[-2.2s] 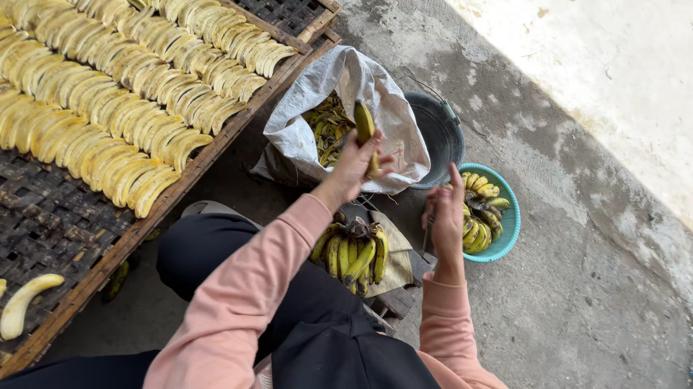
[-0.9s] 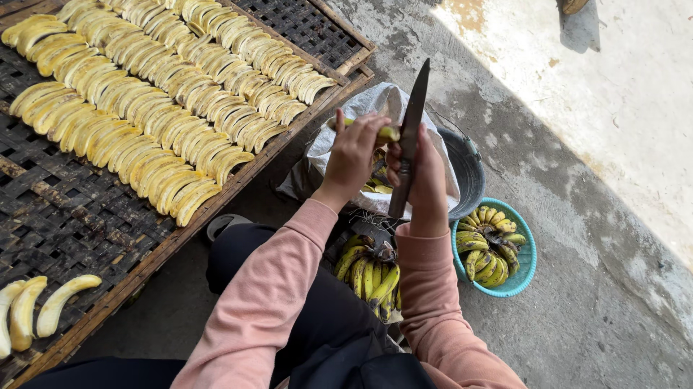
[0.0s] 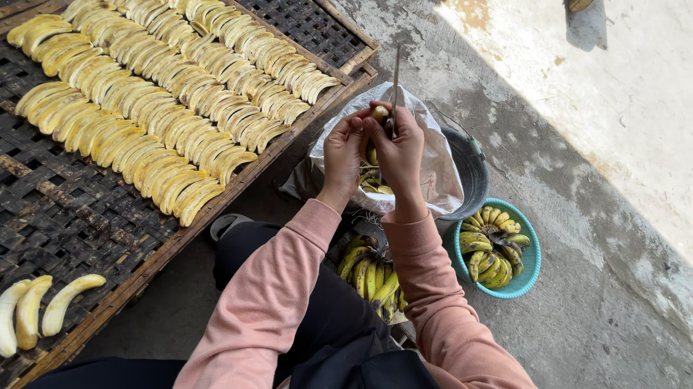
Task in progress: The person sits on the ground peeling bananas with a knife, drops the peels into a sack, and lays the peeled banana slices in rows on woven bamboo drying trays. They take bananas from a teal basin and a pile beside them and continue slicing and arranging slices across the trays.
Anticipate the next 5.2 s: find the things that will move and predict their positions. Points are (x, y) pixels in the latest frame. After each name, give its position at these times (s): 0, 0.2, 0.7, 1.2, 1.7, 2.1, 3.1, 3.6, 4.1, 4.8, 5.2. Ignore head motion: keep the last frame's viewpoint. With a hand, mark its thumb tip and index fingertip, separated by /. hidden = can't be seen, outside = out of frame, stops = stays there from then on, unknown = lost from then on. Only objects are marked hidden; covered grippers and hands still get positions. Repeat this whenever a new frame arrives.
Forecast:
long kitchen knife: (394, 103) (400, 110) (399, 116) (396, 120) (475, 90) (342, 176) (307, 146) (297, 130) (305, 78) (456, 248) (448, 294)
small banana: (375, 128) (376, 127) (358, 137) (365, 155) (345, 136) (316, 123) (303, 137) (298, 148) (229, 147) outside hidden
left hand: (362, 120)/(371, 110) (367, 123)/(375, 118) (346, 115)/(366, 121) (375, 150)/(388, 123) (360, 117)/(363, 112) (292, 94)/(309, 83) (279, 104)/(300, 105) (287, 115)/(303, 111) (207, 98)/(219, 91) (66, 191)/(33, 168) (403, 237)/(404, 238)
right hand: (363, 119)/(373, 101) (373, 121)/(379, 98) (375, 122)/(371, 121) (375, 135)/(372, 130) (446, 86)/(448, 84) (355, 178)/(349, 149) (324, 165)/(319, 135) (312, 151)/(304, 123) (328, 106)/(320, 58) (449, 252)/(464, 234) (441, 269)/(447, 258)

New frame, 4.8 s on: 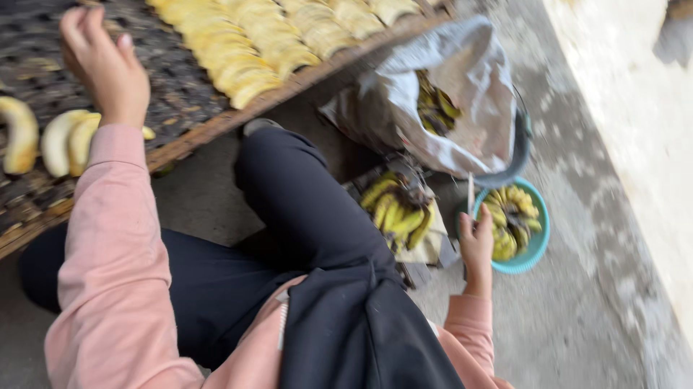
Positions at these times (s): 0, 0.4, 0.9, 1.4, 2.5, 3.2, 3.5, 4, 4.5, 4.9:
long kitchen knife: (470, 216) (449, 255) (466, 268) (473, 212) (476, 95) (459, 95) (461, 79) (500, 83) (468, 63) (455, 87)
small banana: hidden hidden (404, 235) (459, 124) (452, 69) (413, 36) (423, 44) (448, 68) (438, 73) (424, 66)
left hand: (126, 42)/(99, 5) (428, 190)/(428, 191) (412, 235)/(415, 232) (470, 129)/(459, 130) (449, 76)/(467, 59) (406, 30)/(398, 13) (414, 39)/(423, 26) (439, 75)/(457, 75) (423, 61)/(435, 74) (414, 59)/(377, 49)
right hand: (462, 217)/(482, 206) (450, 231)/(458, 223) (467, 249)/(474, 242) (487, 195)/(504, 177) (498, 88)/(473, 88) (440, 92)/(457, 76) (446, 77)/(448, 74) (498, 64)/(496, 63) (457, 53)/(445, 56) (435, 66)/(444, 63)

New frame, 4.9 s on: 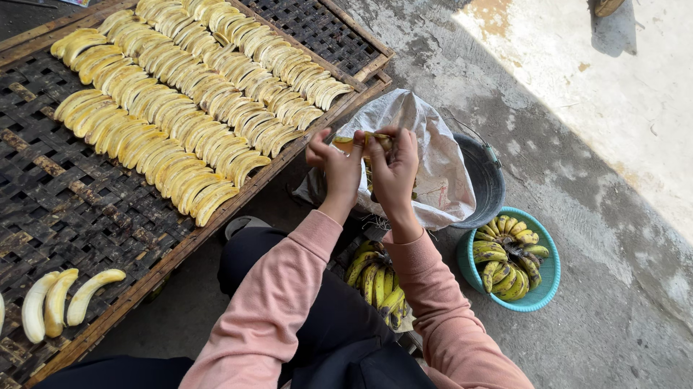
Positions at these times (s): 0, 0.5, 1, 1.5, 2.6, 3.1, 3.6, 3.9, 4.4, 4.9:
long kitchen knife: (396, 151) (442, 133) (386, 184) (345, 184) (339, 151) (377, 100) (457, 217) (498, 245) (526, 284) (475, 233)
small banana: (360, 143) (365, 166) (337, 147) (325, 143) (334, 157) (228, 149) (28, 286) stops
small banana: hidden hidden hidden hidden hidden hidden hidden hidden (410, 281) (421, 192)
left hand: (358, 132)/(324, 131) (384, 166)/(381, 136) (317, 111)/(331, 102) (294, 114)/(318, 107) (316, 122)/(333, 121) (229, 110)/(237, 119) (82, 190)/(48, 172) (380, 203)/(394, 187) (411, 292)/(416, 290) (433, 199)/(424, 199)
right hand: (371, 138)/(380, 133) (418, 134)/(417, 129) (388, 176)/(382, 153) (354, 199)/(349, 167) (337, 157)/(333, 131) (377, 117)/(388, 74) (455, 227)/(470, 206) (493, 246)/(513, 228) (522, 286)/(545, 274) (474, 227)/(488, 206)

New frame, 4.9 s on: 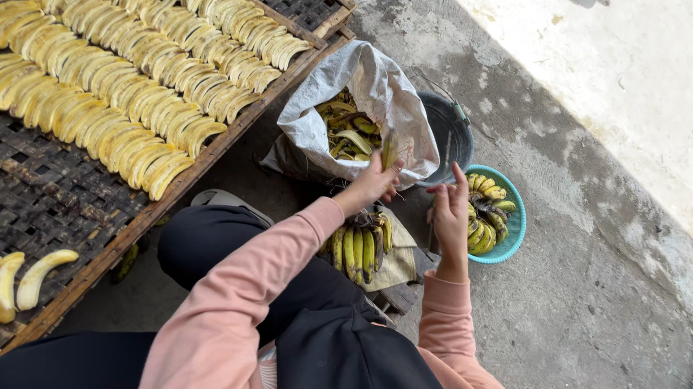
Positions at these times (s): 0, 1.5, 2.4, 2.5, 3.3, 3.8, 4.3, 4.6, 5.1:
long kitchen knife: (442, 192) (383, 119) (363, 75) (374, 77) (352, 74) (409, 88) (363, 114) (315, 146) (286, 147)
small banana: (389, 155) (288, 67) (326, 92) (315, 89) (326, 96) (279, 93) (307, 90) (274, 102) (274, 107)
left hand: (401, 161)/(393, 162) (278, 60)/(276, 37) (332, 86)/(330, 79) (308, 73)/(320, 70) (322, 85)/(332, 59) (290, 83)/(272, 80) (305, 78)/(286, 58) (241, 77)/(258, 69) (244, 77)/(268, 70)
right hand: (441, 187)/(454, 164) (383, 103)/(386, 105) (343, 71)/(339, 74) (356, 76)/(349, 81) (331, 71)/(328, 75) (386, 75)/(386, 73) (351, 104)/(338, 101) (319, 142)/(314, 111) (297, 158)/(287, 126)

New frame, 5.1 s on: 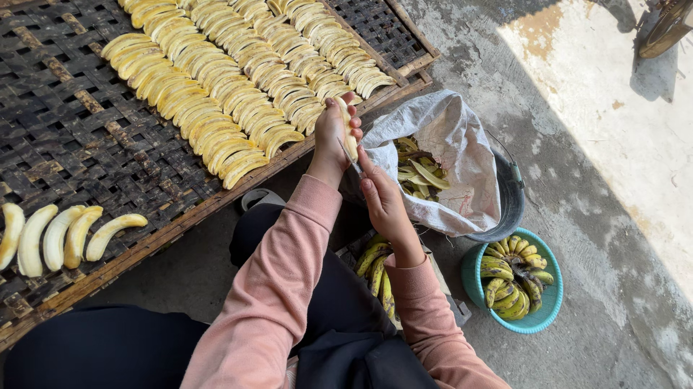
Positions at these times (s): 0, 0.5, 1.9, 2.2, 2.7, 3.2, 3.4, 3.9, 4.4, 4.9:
long kitchen knife: (356, 169) (356, 142) (483, 284) (490, 322) (492, 311) (469, 197) (450, 158) (464, 147) (449, 162) (460, 149)
small banana: (346, 129) (346, 139) hidden hidden hidden hidden hidden hidden hidden (109, 207)
small banana: hidden hidden hidden hidden (449, 259) (439, 150) (429, 147) (430, 144) (379, 104) (411, 133)
right hand: (363, 182)/(362, 150) (359, 157)/(357, 128) (510, 270)/(475, 260) (504, 305)/(486, 296) (500, 303)/(488, 289) (471, 197)/(488, 169) (448, 178)/(468, 151) (478, 152)/(449, 152) (447, 164)/(449, 157) (454, 141)/(453, 143)

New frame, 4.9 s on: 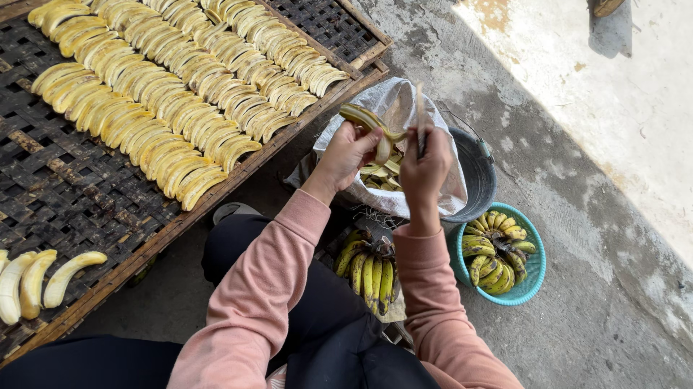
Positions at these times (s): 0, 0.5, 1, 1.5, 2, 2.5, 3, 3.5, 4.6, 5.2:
long kitchen knife: (420, 135) (440, 108) (418, 122) (391, 117) (453, 107) (408, 120) (372, 166) (333, 166) (282, 126) (390, 170)
small banana: (370, 125) (388, 137) (388, 142) (367, 147) (353, 134) (340, 112) (318, 120) (316, 125) (294, 144) (31, 221)
left hand: (380, 131)/(380, 124) (383, 139)/(397, 132) (381, 158)/(379, 146) (369, 138)/(380, 126) (353, 121)/(359, 112) (345, 111)/(338, 101) (296, 92)/(308, 78) (289, 93)/(303, 85) (276, 115)/(297, 107) (32, 217)/(9, 203)
right hand: (412, 128)/(412, 129) (429, 114)/(413, 109) (408, 124)/(390, 128) (379, 136)/(375, 141) (431, 107)/(428, 107) (389, 133)/(391, 135) (378, 167)/(370, 144) (342, 182)/(339, 148) (308, 154)/(302, 119) (392, 180)/(409, 147)

